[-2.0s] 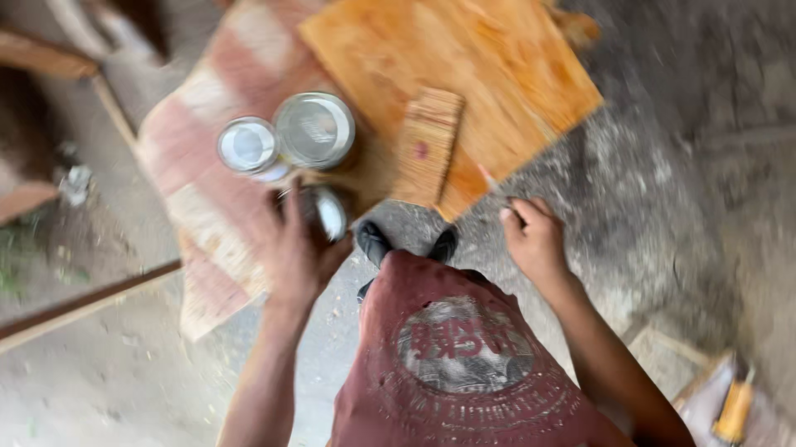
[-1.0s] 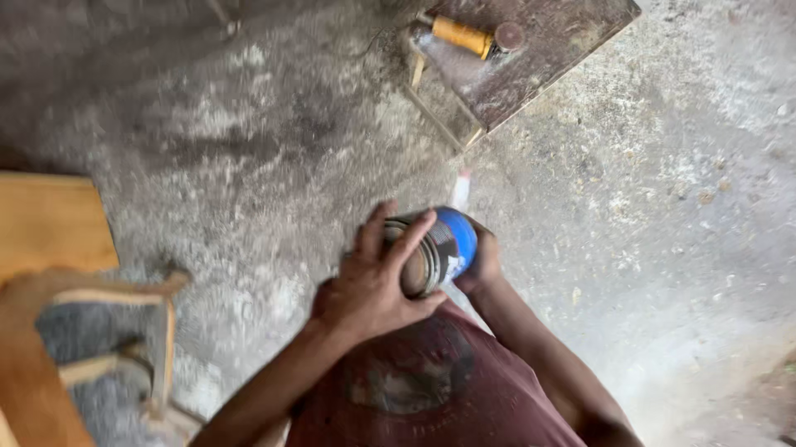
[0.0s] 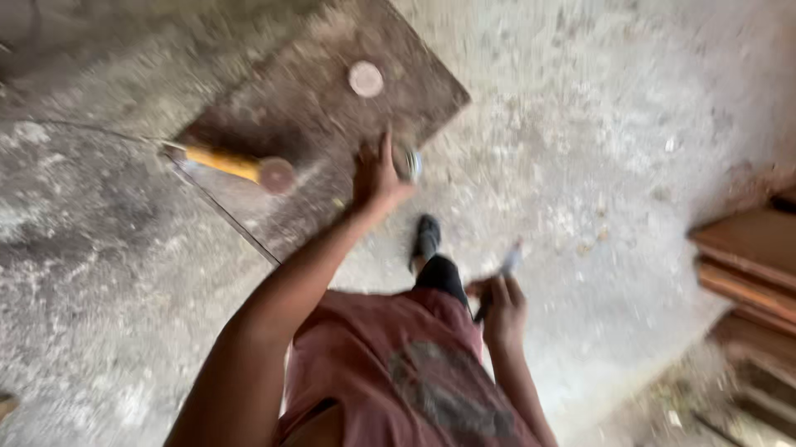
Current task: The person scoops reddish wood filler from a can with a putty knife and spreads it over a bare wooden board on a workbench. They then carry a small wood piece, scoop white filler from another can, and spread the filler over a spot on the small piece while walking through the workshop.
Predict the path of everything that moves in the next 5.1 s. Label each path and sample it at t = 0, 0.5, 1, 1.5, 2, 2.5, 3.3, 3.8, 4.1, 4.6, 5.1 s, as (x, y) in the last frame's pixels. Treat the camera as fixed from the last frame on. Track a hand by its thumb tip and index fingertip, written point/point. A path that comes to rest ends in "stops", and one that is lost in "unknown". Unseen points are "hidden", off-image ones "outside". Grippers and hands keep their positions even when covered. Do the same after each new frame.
putty knife with dark handle: (504, 273) (496, 248) (266, 184) (78, 383) outside outside outside outside outside outside outside
can with blue label: (404, 163) (390, 128) (390, 128) hidden hidden hidden hidden hidden hidden hidden hidden
left hand: (417, 179)/(380, 110) (424, 161)/(383, 116) outside outside outside outside outside outside outside outside outside
right hand: (498, 282)/(479, 287) (495, 252)/(488, 261) (265, 190)/(274, 200) (81, 392)/(96, 387) outside outside outside outside outside outside outside

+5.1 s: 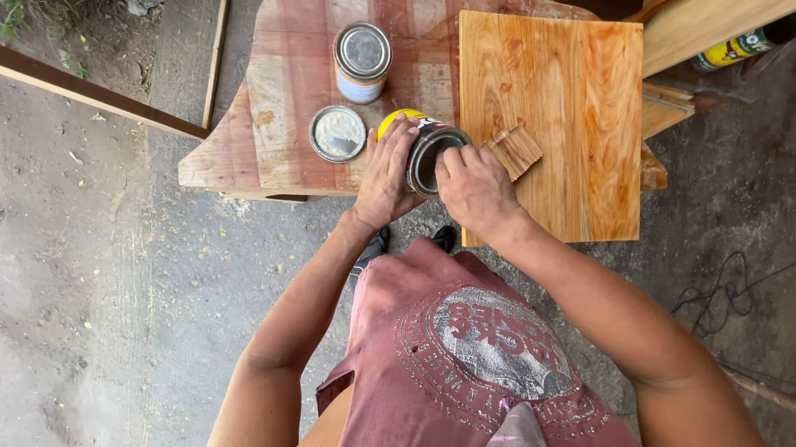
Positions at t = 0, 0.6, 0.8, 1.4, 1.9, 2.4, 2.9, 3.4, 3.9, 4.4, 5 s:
putty knife with dark handle: (487, 168) (450, 180) (473, 179) (482, 166) (479, 179) (491, 172) (485, 167) (514, 183) (522, 179) (522, 182) (537, 173)
yellow and black can of white filler: (425, 151) (434, 153) (437, 151) (444, 147) (445, 152) (447, 151) (450, 152) (430, 142) (435, 143) (432, 142) (438, 156)
left hand: (435, 189)/(413, 129) (441, 189)/(431, 136) (445, 189)/(426, 132) (449, 176)/(413, 119) (457, 183)/(422, 121) (451, 180)/(426, 119) (451, 179)/(423, 120) (434, 172)/(387, 117) (434, 174)/(387, 118) (435, 178)/(387, 120) (448, 187)/(405, 135)
right hand: (448, 180)/(446, 161) (456, 181)/(452, 175) (485, 180)/(483, 173) (484, 194)/(494, 181) (481, 202)/(488, 182) (492, 197)/(495, 178) (499, 188)/(502, 169) (524, 199)/(523, 181) (541, 197)/(533, 184) (537, 203)/(534, 183) (560, 197)/(549, 170)

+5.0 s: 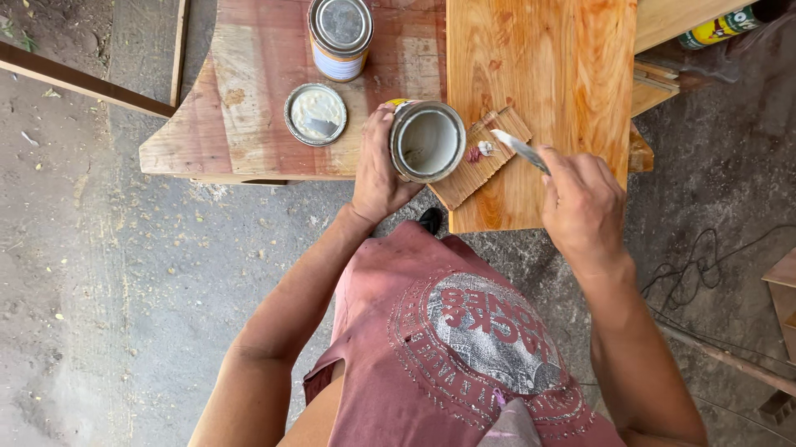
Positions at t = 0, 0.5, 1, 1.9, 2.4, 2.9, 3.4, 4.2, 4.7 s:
putty knife with dark handle: (526, 154) (516, 149) (504, 143) (526, 168) (526, 168) (551, 153) (548, 206) (544, 304) outside
yellow and black can of white filler: (423, 139) (412, 143) (424, 127) (440, 121) (440, 121) (440, 121) (440, 121) (615, 399) outside
round metal can lid: (315, 114) (315, 114) (315, 114) (320, 110) (420, 114) (435, 108) (435, 108) (579, 377) outside
left hand: (433, 169)/(388, 113) (438, 176)/(409, 122) (429, 160)/(384, 97) (338, 137)/(308, 66) (432, 160)/(417, 85) (469, 117)/(444, 20) (342, 27)/outside (387, 205)/(373, 168) (456, 408)/(457, 403)
right hand: (550, 180)/(539, 151) (439, 168)/(443, 163) (530, 152)/(528, 137) (534, 189)/(531, 172) (530, 184)/(538, 167) (554, 171)/(553, 167) (449, 112)/(473, 91) (478, 316)/(560, 317) outside

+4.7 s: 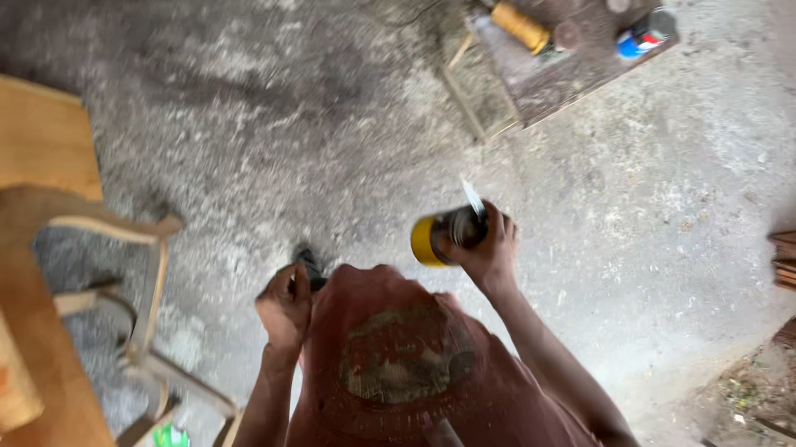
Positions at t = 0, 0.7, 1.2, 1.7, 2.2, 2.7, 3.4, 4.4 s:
putty knife with dark handle: (475, 202) (627, 145) (547, 153) (450, 163) (327, 175) (107, 288) outside outside
yellow and black can of white filler: (448, 236) (610, 137) (639, 23) hidden hidden hidden hidden hidden
round metal can lid: (468, 228) (627, 142) hidden hidden hidden hidden hidden hidden
small flat wood piece: (12, 372) (12, 372) (12, 372) (12, 372) (12, 372) (12, 372) outside outside
left hand: (302, 267)/(300, 266) (434, 130)/(428, 113) (478, 141)/(470, 134) (455, 207)/(444, 209) (361, 279)/(333, 289) (196, 360)/(189, 373) (39, 412)/(71, 403) outside
right hand: (442, 245)/(485, 201) (584, 156)/(635, 152) (600, 40)/(640, 27) (512, 15)/outside (343, 174)/(332, 176) (121, 274)/(107, 275) outside outside

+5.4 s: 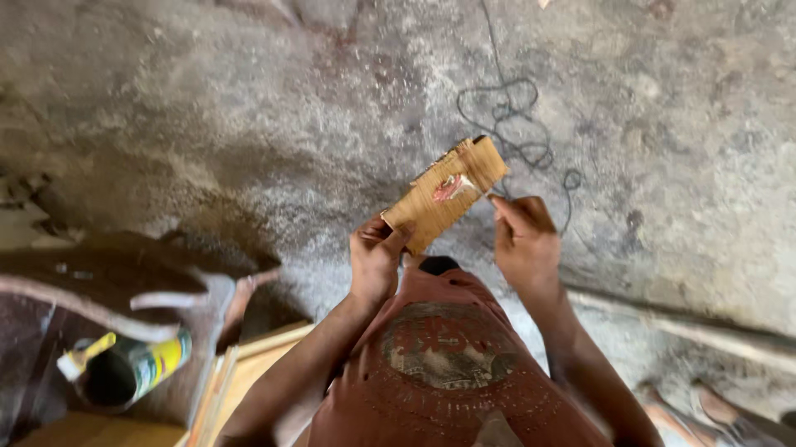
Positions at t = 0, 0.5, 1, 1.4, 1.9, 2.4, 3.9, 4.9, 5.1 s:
putty knife with dark handle: (483, 192) outside outside outside outside outside outside outside outside
small flat wood piece: (444, 195) outside outside outside outside outside outside outside outside
left hand: (406, 224)/(410, 214) (402, 28)/(406, 23) outside outside outside outside outside outside outside
right hand: (495, 223)/(484, 205) (483, 17)/outside outside outside outside outside outside outside outside

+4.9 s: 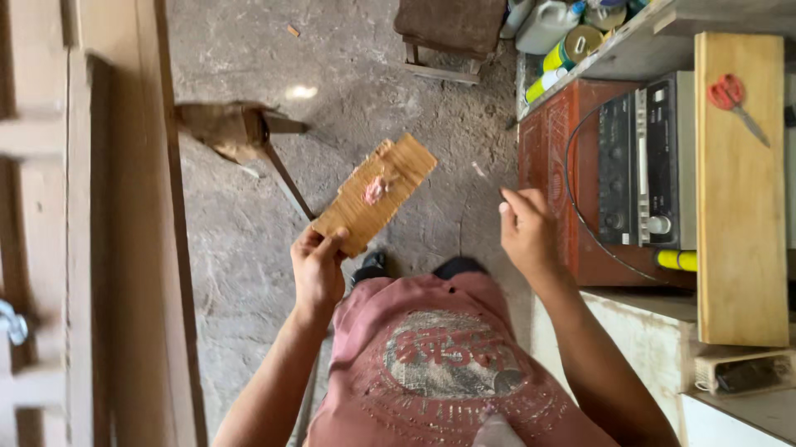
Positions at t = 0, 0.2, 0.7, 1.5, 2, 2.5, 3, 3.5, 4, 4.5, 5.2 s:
putty knife with dark handle: (494, 184) (504, 142) (502, 77) (506, 35) (523, 45) (522, 47) (518, 34) (535, 40) (521, 34) outside outside
small flat wood piece: (373, 194) (394, 114) (458, 38) (463, 12) stops
small green and yellow can: hidden hidden hidden hidden hidden hidden hidden hidden hidden (616, 85) outside
left hand: (341, 232)/(344, 222) (365, 136)/(367, 134) (440, 41)/(440, 42) (500, 41)/(493, 47) (512, 48)/(515, 54) (512, 50)/(514, 55) (506, 38)/(508, 44) (522, 44)/(524, 50) (509, 38)/(511, 45) outside/(446, 1) (449, 7)/(449, 11)
right hand: (499, 208)/(497, 193) (512, 160)/(514, 151) (504, 87)/(506, 86) (526, 51)/(526, 53) (576, 122)/(586, 125) (582, 134)/(601, 136) (588, 113)/(613, 115) (548, 123)/(565, 129) (544, 91)/(565, 99) (605, 84)/(640, 83) outside

